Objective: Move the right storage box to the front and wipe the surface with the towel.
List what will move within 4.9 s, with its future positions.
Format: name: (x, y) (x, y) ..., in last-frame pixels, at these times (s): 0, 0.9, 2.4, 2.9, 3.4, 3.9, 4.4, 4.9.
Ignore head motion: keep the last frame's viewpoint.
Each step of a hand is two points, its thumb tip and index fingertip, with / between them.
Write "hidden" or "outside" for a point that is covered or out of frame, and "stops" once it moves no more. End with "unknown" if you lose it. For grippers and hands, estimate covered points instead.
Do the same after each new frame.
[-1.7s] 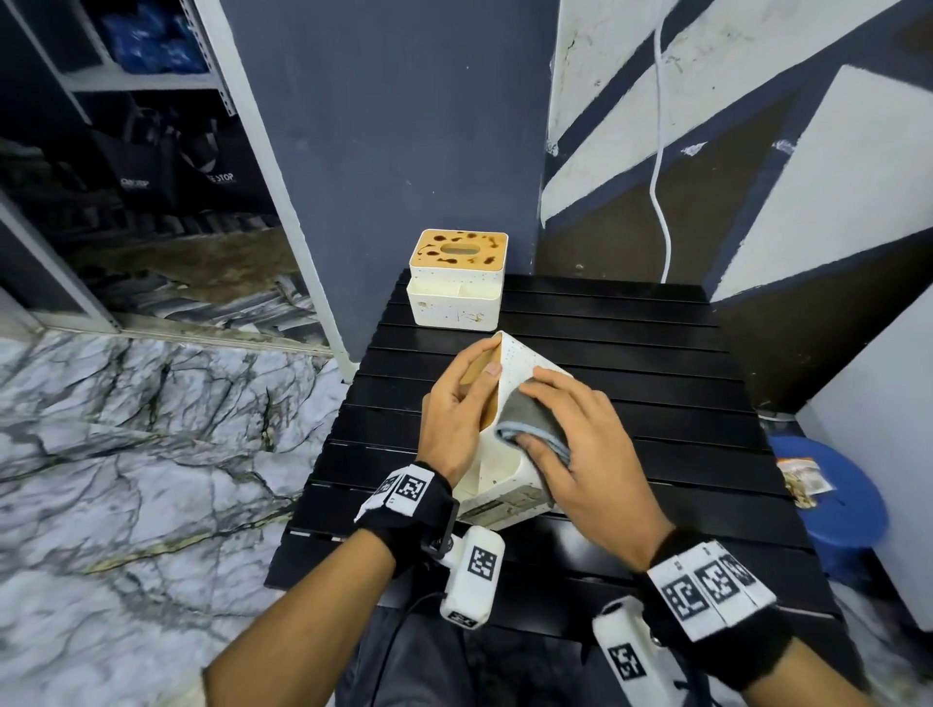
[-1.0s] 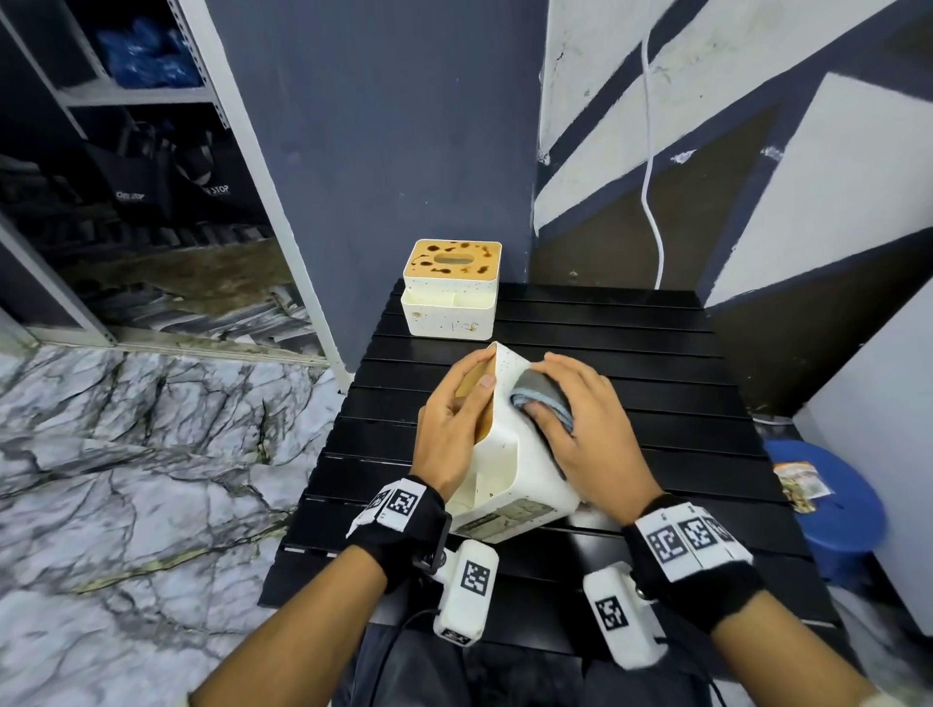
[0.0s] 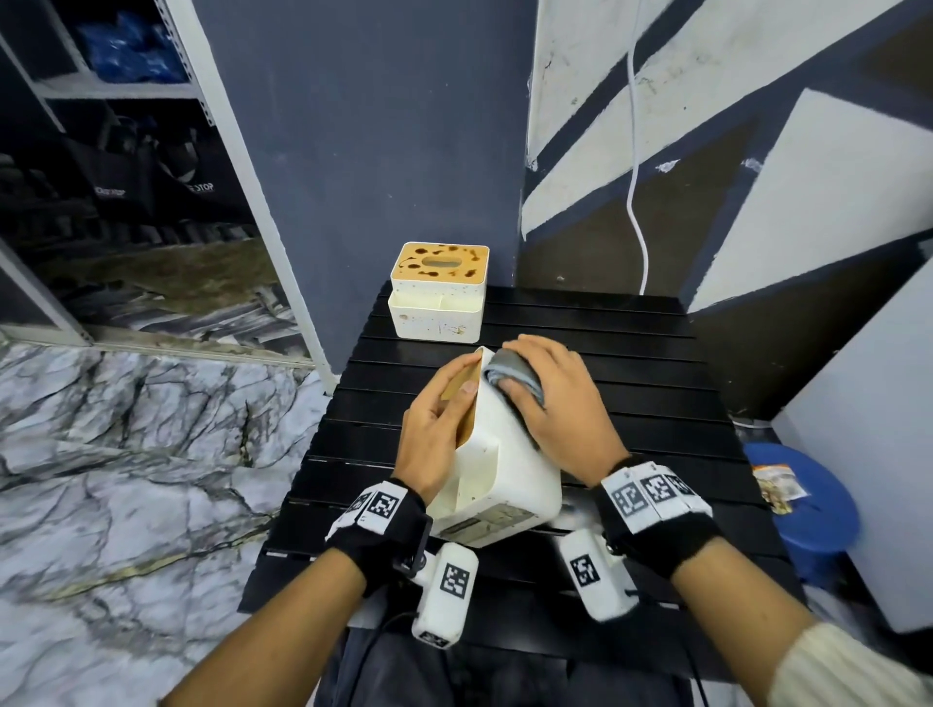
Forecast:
white storage box with plain wooden lid: (493, 449) (493, 451) (477, 428) (471, 422) (472, 423) (481, 425) stops
folded grey towel: (513, 375) (533, 389) (532, 393) (498, 461) (514, 429) (526, 423) (526, 424) (504, 422)
left hand: (477, 377)/(484, 352) (475, 382)/(482, 359) (463, 384)/(462, 358) (441, 377)/(448, 362) (446, 377)/(456, 346) (463, 375)/(467, 347) stops
right hand: (506, 378)/(504, 349) (524, 396)/(522, 365) (513, 388)/(510, 350) (489, 470)/(490, 416) (505, 426)/(509, 387) (517, 422)/(521, 384) (514, 424)/(520, 384) (491, 420)/(494, 379)

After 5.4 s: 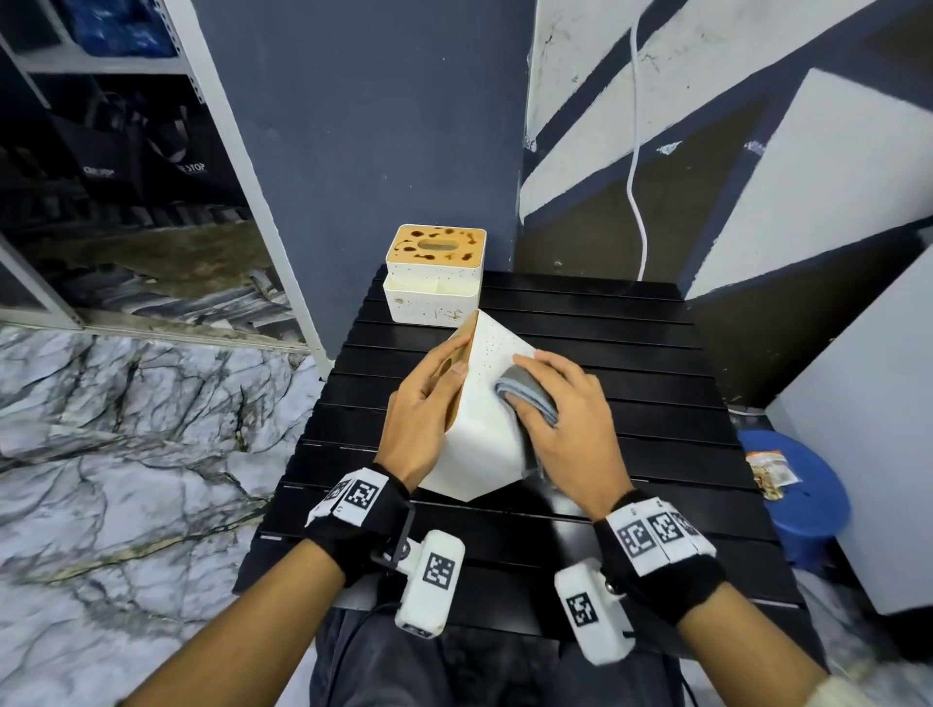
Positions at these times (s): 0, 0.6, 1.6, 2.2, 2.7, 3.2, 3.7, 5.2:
white storage box with plain wooden lid: (480, 407) (480, 408) (489, 410) (487, 408) (482, 408) (487, 408) (489, 410) (460, 424)
folded grey towel: (525, 396) (529, 405) (524, 386) (533, 398) (540, 380) (531, 369) (528, 361) (512, 418)
left hand: (465, 361)/(471, 330) (463, 361)/(472, 331) (466, 360)/(477, 332) (469, 358)/(481, 330) (462, 359)/(471, 330) (471, 361)/(480, 333) (471, 362)/(482, 336) (452, 359)/(454, 346)
right hand: (512, 394)/(516, 358) (514, 408)/(522, 375) (509, 385)/(514, 355) (520, 398)/(523, 367) (527, 385)/(531, 355) (520, 378)/(520, 347) (517, 364)/(518, 335) (493, 419)/(500, 375)

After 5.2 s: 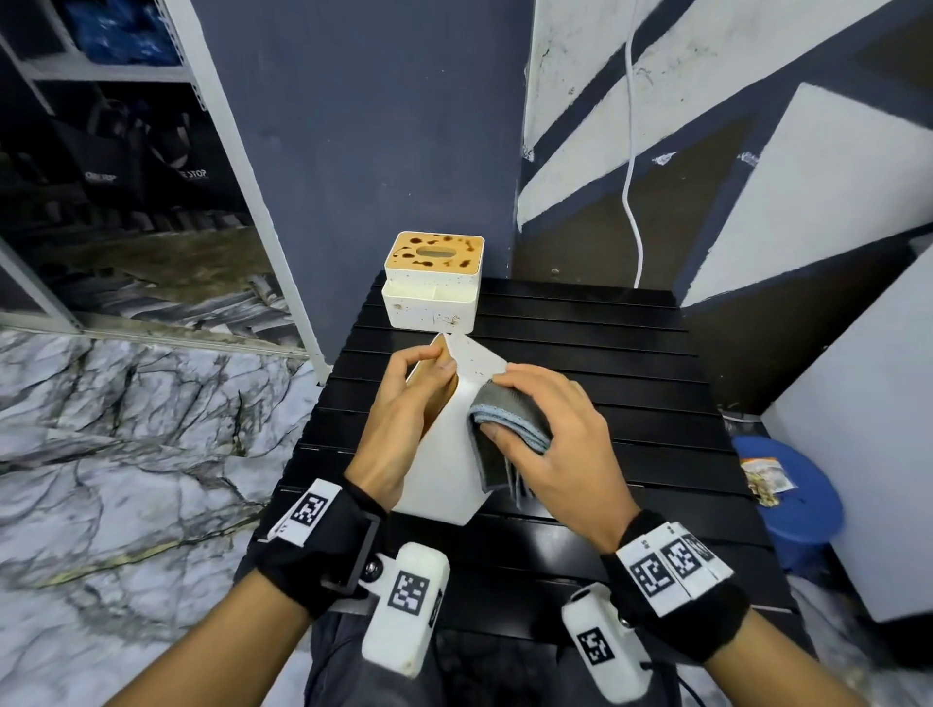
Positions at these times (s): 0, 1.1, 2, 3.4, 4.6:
white storage box with plain wooden lid: (456, 429) (466, 415) (463, 416) (472, 419) (483, 419)
folded grey towel: (507, 423) (519, 418) (496, 403) (490, 410) (516, 377)
left hand: (449, 364)/(451, 352) (447, 378)/(454, 346) (447, 379)/(459, 347) (459, 380)/(473, 349) (473, 376)/(483, 348)
right hand: (489, 423)/(496, 379) (513, 419)/(511, 383) (480, 403)/(488, 369) (479, 407)/(481, 373) (505, 373)/(503, 350)

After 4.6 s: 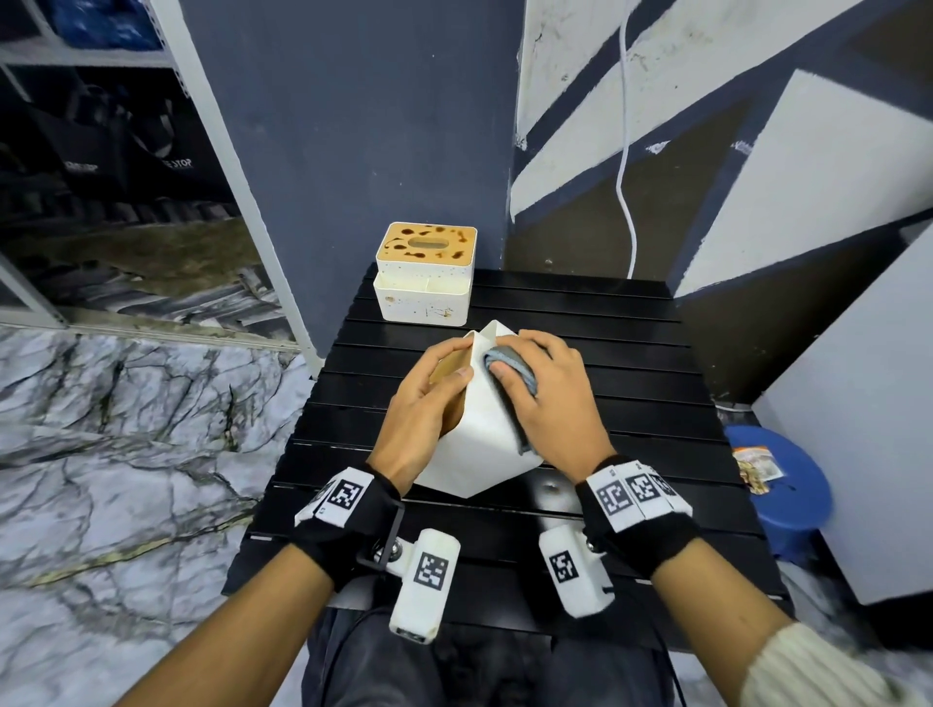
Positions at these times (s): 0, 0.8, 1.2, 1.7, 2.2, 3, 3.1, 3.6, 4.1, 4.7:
white storage box with plain wooden lid: (477, 413) (471, 414) (467, 413) (474, 415) (476, 417) (467, 409) (465, 406) (448, 414) stops
folded grey towel: (510, 370) (512, 379) (497, 370) (529, 361) (540, 356) (542, 364) (542, 362) (522, 399) (512, 446) (500, 413)
left hand: (467, 370)/(477, 341) (463, 365)/(480, 339) (461, 359)/(477, 334) (464, 363)/(481, 341) (467, 368)/(482, 344) (451, 353)/(453, 344) (447, 365)/(448, 343) (427, 381)/(427, 354) (423, 371)/(436, 351) (434, 374)/(444, 353)
right hand: (499, 367)/(496, 343) (507, 381)/(504, 348) (491, 370)/(488, 335) (520, 358)/(516, 329) (530, 342)/(522, 326) (523, 355)/(522, 321) (523, 353)/(520, 320) (505, 395)/(501, 354) (496, 448)/(499, 403) (488, 420)/(490, 383)

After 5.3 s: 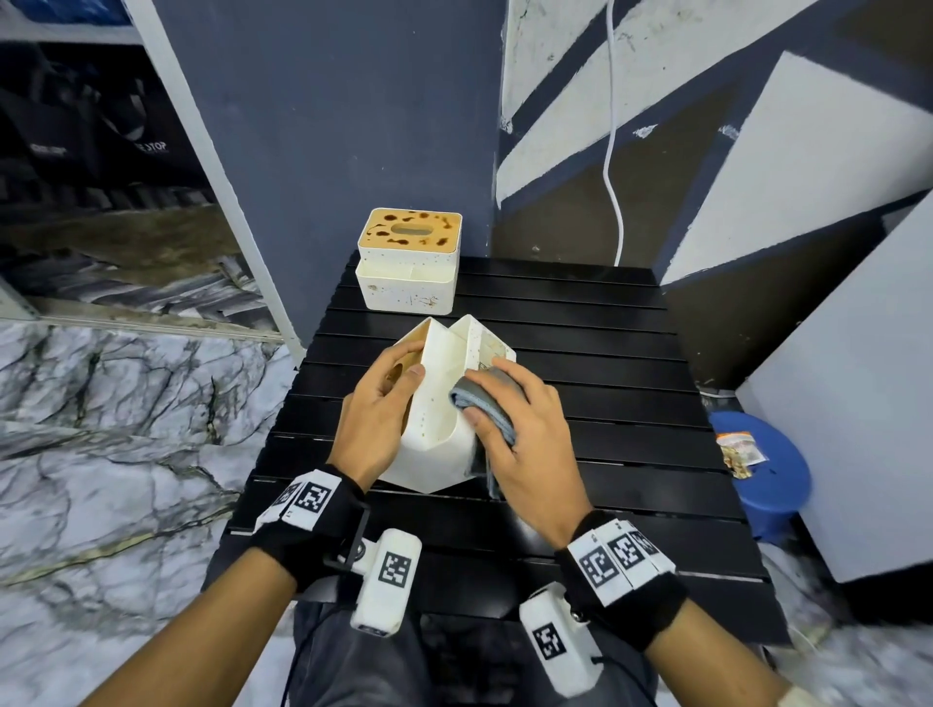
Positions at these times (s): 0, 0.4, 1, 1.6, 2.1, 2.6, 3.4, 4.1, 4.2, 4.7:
folded grey towel: (483, 402) (500, 391) (491, 382) (489, 355) (509, 337) (535, 364) (528, 377) (508, 388) (501, 400) (493, 427)
left hand: (420, 363)/(430, 340) (417, 362)/(428, 340) (414, 360)/(426, 340) (417, 363)/(429, 341) (425, 366)/(437, 342) (455, 372)/(473, 357) (468, 399)/(481, 378) (450, 401)/(461, 371) stops
right hand: (474, 406)/(467, 372) (489, 394)/(483, 363) (485, 382)/(478, 351) (483, 356)/(477, 325) (498, 331)/(492, 313) (515, 334)/(506, 353) (517, 377)/(526, 360) (511, 404)/(512, 362) (509, 419)/(505, 372) (496, 445)/(492, 392)

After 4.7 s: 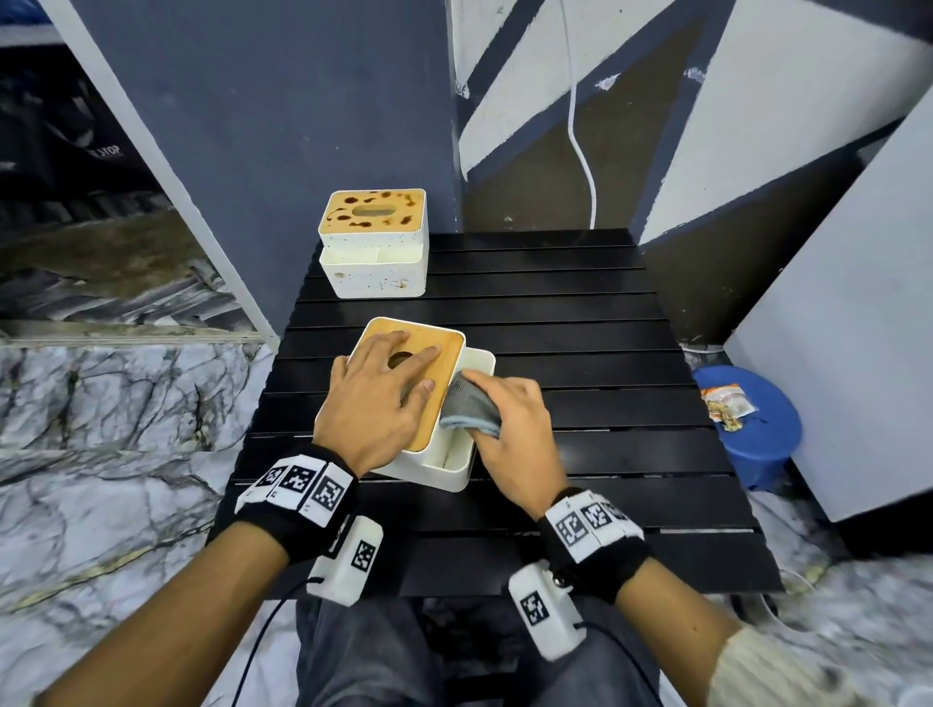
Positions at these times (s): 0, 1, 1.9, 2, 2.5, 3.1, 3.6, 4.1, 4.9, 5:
white storage box with plain wooden lid: (413, 401) (411, 398) (408, 396) (408, 396) (412, 396) (418, 397) (440, 405) (441, 406) stops
folded grey towel: (469, 405) (458, 434) (453, 440) (456, 436) (471, 409) (416, 392) (469, 359) (481, 343) (403, 361) (415, 346)
left hand: (427, 380)/(434, 348) (424, 372)/(425, 339) (420, 369)/(421, 337) (419, 367)/(421, 338) (378, 366)/(360, 324) (386, 374)/(361, 327) (414, 376)/(407, 321) (412, 380)/(356, 344) (413, 382)/(373, 344) (415, 384)/(370, 342)
right hand: (475, 423)/(465, 370) (457, 450)/(446, 396) (446, 456)/(441, 405) (452, 448)/(443, 401) (470, 423)/(455, 375) (426, 405)/(408, 359) (474, 365)/(459, 326) (490, 342)/(482, 309) (418, 365)/(387, 334) (422, 351)/(395, 322)

